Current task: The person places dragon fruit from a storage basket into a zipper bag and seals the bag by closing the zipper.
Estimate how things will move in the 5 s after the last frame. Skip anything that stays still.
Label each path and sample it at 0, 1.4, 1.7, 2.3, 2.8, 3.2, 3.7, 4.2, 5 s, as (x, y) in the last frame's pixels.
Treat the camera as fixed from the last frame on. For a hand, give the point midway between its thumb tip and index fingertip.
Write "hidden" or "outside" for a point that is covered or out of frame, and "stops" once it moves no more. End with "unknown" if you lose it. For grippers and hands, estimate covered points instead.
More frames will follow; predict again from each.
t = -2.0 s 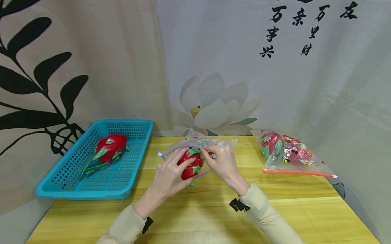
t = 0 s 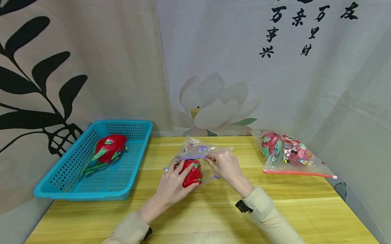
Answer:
red dragon fruit: (190, 174) (195, 169) (196, 164) (195, 162) (194, 157) (193, 153) stops
left hand: (193, 174) (198, 180) (197, 173) (197, 173) (196, 169) (195, 163) (193, 166) (194, 160) (193, 166)
right hand: (201, 158) (204, 151) (204, 149) (205, 147) (205, 147) (206, 147) (205, 145) (203, 144) (203, 140)

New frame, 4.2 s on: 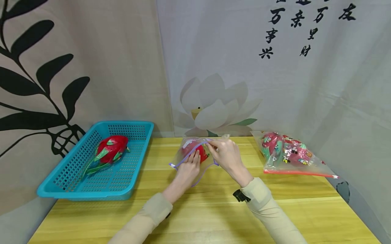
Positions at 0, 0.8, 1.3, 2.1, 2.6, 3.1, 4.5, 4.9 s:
left hand: (195, 160) (193, 166) (193, 160) (196, 168) (148, 137) (113, 137) (112, 148) (111, 148)
right hand: (203, 144) (203, 140) (203, 140) (204, 140) (206, 140) (207, 141) (212, 147) (213, 145)

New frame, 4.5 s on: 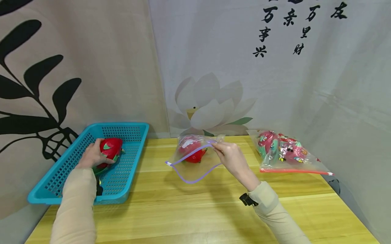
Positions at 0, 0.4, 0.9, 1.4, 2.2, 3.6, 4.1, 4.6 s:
red dragon fruit: (108, 152) (108, 152) (108, 148) (115, 137) (139, 140) (196, 171) (195, 166) (197, 168)
clear bag with purple zipper: (194, 157) (194, 157) (193, 156) (193, 156) (194, 157) (195, 149) stops
left hand: (106, 150) (105, 150) (106, 146) (112, 136) (132, 145) (191, 181) (192, 174) (196, 175)

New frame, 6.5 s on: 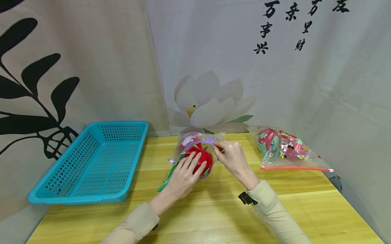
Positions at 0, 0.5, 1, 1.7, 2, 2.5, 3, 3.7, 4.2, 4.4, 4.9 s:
red dragon fruit: (196, 163) (196, 164) (199, 168) (201, 167) (202, 165) (204, 161) (206, 157) (206, 153) (207, 151) (208, 150) (210, 148)
left hand: (198, 168) (197, 169) (194, 175) (198, 174) (199, 174) (202, 169) (204, 164) (202, 161) (205, 156) (203, 153) (202, 151)
right hand: (210, 146) (211, 146) (210, 147) (211, 147) (211, 148) (210, 147) (212, 145) (216, 143) (217, 141) (218, 140) (220, 138)

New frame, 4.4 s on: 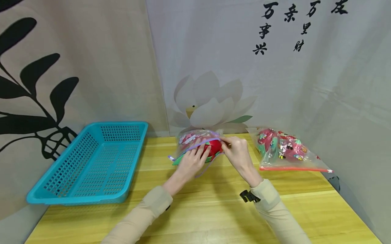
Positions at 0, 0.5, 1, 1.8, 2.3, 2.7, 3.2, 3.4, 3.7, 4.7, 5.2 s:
red dragon fruit: (191, 141) (191, 141) (191, 141) (191, 141) (191, 141) (191, 141) (191, 141) (191, 141) (191, 141) (187, 149) (184, 153)
left hand: (202, 153) (201, 151) (203, 152) (203, 152) (203, 150) (200, 157) (191, 156) (183, 157) (179, 161) (172, 138) (175, 132)
right hand: (217, 140) (219, 138) (220, 137) (222, 136) (223, 136) (223, 136) (222, 136) (221, 137) (222, 136) (225, 127) (226, 129)

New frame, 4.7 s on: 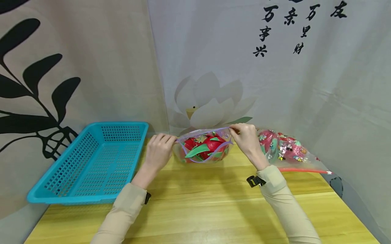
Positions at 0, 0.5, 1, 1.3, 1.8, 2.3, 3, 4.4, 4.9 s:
red dragon fruit: (191, 148) (187, 153) (186, 155) (187, 155) (185, 155) (187, 154) (192, 158) (193, 159) (196, 161)
red dragon fruit: (211, 147) (210, 148) (210, 156) (208, 161) (208, 156) (211, 148) (215, 143) (216, 142) (218, 147)
clear bag with purple zipper: (203, 146) (202, 148) (202, 153) (202, 155) (201, 152) (200, 146) (201, 145) (203, 144) (205, 148)
left hand: (173, 139) (176, 132) (179, 134) (179, 134) (177, 134) (171, 126) (167, 125) (169, 123) (175, 130)
right hand: (225, 128) (226, 130) (223, 149) (220, 173) (221, 165) (226, 142) (231, 127) (232, 124) (231, 131)

